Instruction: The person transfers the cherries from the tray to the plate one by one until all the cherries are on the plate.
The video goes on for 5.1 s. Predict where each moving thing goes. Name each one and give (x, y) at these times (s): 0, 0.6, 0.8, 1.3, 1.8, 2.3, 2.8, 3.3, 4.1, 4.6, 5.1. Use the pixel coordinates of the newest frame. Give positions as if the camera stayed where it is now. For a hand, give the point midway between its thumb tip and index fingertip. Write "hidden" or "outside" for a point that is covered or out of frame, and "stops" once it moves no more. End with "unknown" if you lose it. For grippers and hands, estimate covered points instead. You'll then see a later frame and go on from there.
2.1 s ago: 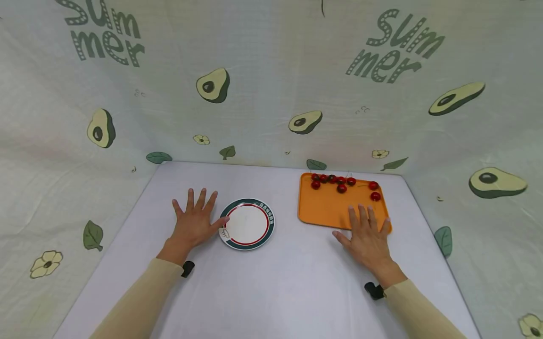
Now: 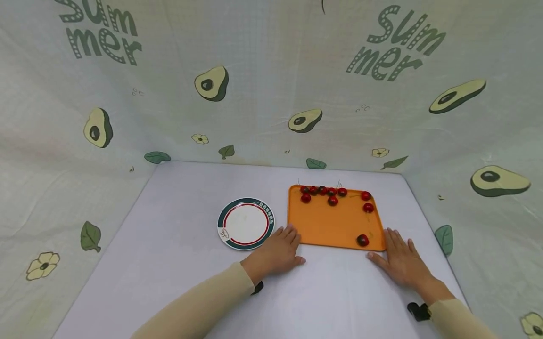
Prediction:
orange tray: (335, 218) (333, 220) (333, 220) (333, 220) (328, 217) (324, 215) stops
red cherry: (362, 240) (362, 240) (362, 240) (362, 240) (362, 240) (362, 240) (362, 240) (362, 240) (339, 223) (318, 210) (273, 199)
left hand: (304, 251) (297, 251) (286, 238) (230, 205) (225, 206) stops

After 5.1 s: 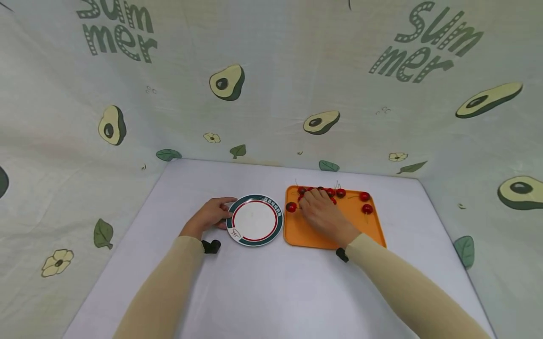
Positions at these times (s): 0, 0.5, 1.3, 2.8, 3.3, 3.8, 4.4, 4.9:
red cherry: (291, 207) (250, 211) (240, 218) stops
right hand: (307, 211) (264, 212) (252, 218) (351, 210) (379, 222) stops

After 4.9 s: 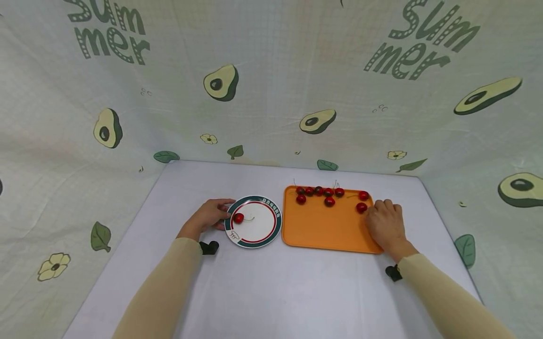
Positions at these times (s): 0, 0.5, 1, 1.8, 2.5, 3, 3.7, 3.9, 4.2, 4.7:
red cherry: (361, 207) (347, 204) (324, 197) (249, 206) stops
right hand: (377, 219) (364, 214) (340, 206) (261, 209) (255, 211) (285, 200) (343, 205) stops

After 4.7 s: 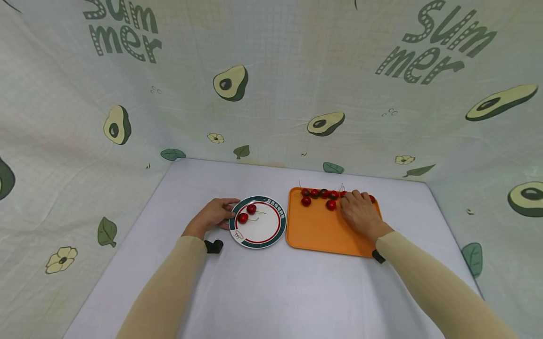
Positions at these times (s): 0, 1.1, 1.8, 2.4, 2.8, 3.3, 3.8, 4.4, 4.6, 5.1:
red cherry: (331, 204) (301, 199) (272, 198) (263, 201) stops
right hand: (348, 209) (318, 204) (287, 204) (276, 204) (273, 206) (274, 207) (309, 200) (365, 202) (365, 204) (366, 210)

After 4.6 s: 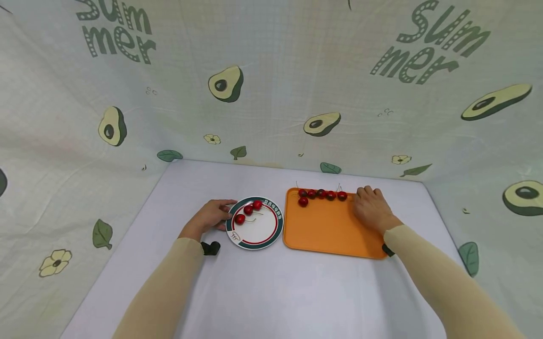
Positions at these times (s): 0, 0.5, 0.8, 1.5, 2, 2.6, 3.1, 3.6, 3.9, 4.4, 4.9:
red cherry: hidden hidden (364, 199) (366, 198) (366, 198) (359, 200) (359, 200) (358, 201) (357, 197) (340, 194) (302, 197)
right hand: (362, 204) (363, 210) (372, 211) (379, 209) (378, 210) (373, 213) (375, 213) (377, 213) (377, 211) (361, 207) (321, 207)

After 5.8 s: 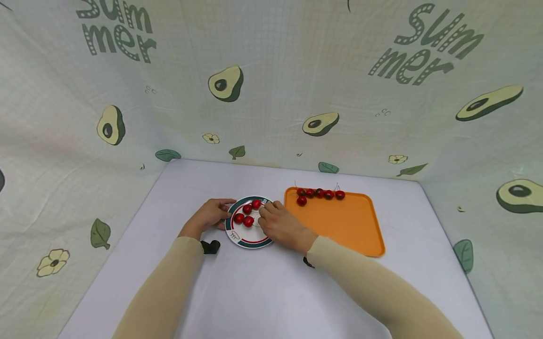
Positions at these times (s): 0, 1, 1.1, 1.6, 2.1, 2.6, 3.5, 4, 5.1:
red cherry: (249, 221) (240, 228) stops
right hand: (266, 227) (257, 230) (257, 229) (284, 212) (338, 192) (349, 189) (350, 197) (343, 197) (352, 201)

